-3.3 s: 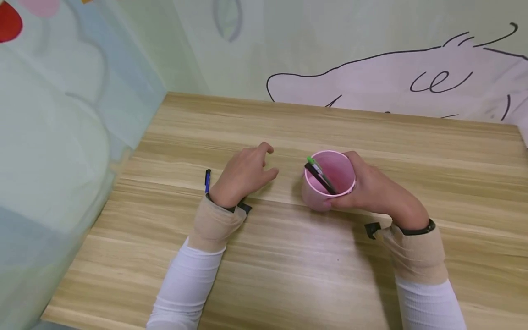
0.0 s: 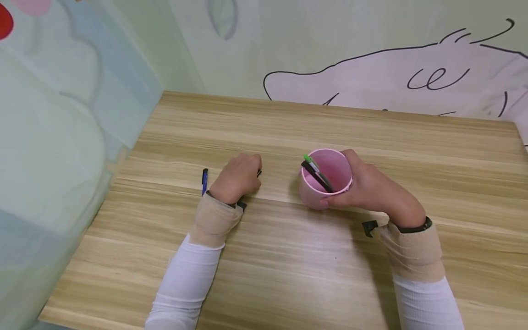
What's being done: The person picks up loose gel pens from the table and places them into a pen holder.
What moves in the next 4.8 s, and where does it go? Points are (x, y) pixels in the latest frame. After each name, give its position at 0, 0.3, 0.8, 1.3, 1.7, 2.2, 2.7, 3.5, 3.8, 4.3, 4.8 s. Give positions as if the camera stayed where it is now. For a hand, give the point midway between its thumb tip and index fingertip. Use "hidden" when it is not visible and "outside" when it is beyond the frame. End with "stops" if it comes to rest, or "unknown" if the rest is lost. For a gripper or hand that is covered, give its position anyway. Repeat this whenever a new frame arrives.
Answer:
left hand: (245, 177) (246, 176) (251, 171) (254, 168) (256, 164) (257, 161) (257, 158) (258, 151) (260, 150) (261, 148) (263, 146)

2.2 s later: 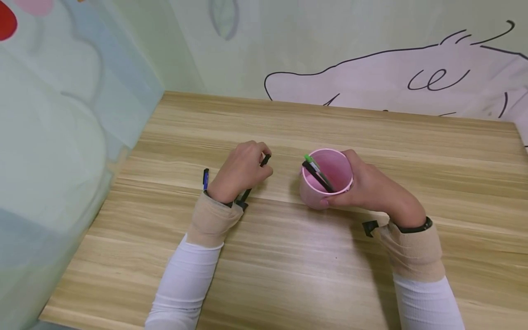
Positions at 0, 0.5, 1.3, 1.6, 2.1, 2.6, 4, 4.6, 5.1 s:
black gel pen: (256, 178) (256, 178) (259, 175) (262, 174) (264, 172) (267, 170) (272, 166) (275, 163) (278, 161)
left hand: (258, 162) (258, 158) (259, 152) (261, 151) (262, 149) (264, 147) (266, 140) (266, 138) (266, 134)

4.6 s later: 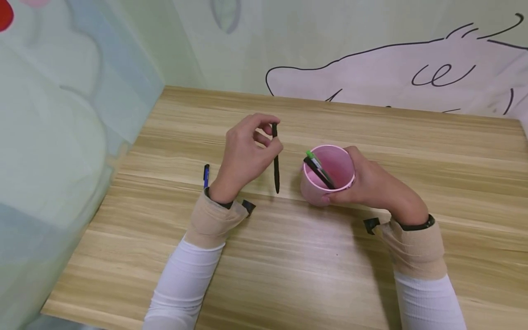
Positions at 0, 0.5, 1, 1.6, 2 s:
left hand: (267, 133) (268, 130) (266, 126) stops

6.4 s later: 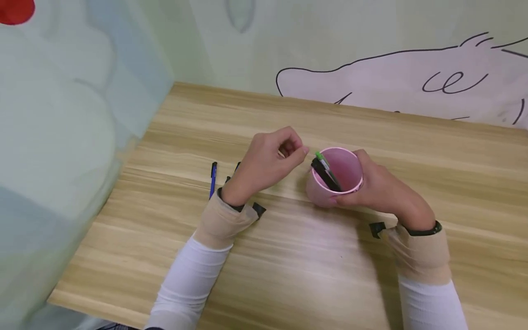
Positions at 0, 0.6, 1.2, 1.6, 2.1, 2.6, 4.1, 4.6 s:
left hand: (293, 151) (290, 153) (284, 153) (284, 153) (280, 155) (278, 156) (269, 162) (266, 164)

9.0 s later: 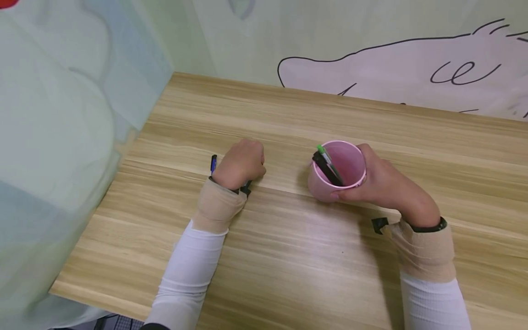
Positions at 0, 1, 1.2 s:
black gel pen: (249, 183) (256, 175) (256, 175)
left hand: (245, 168) (253, 162) (258, 161)

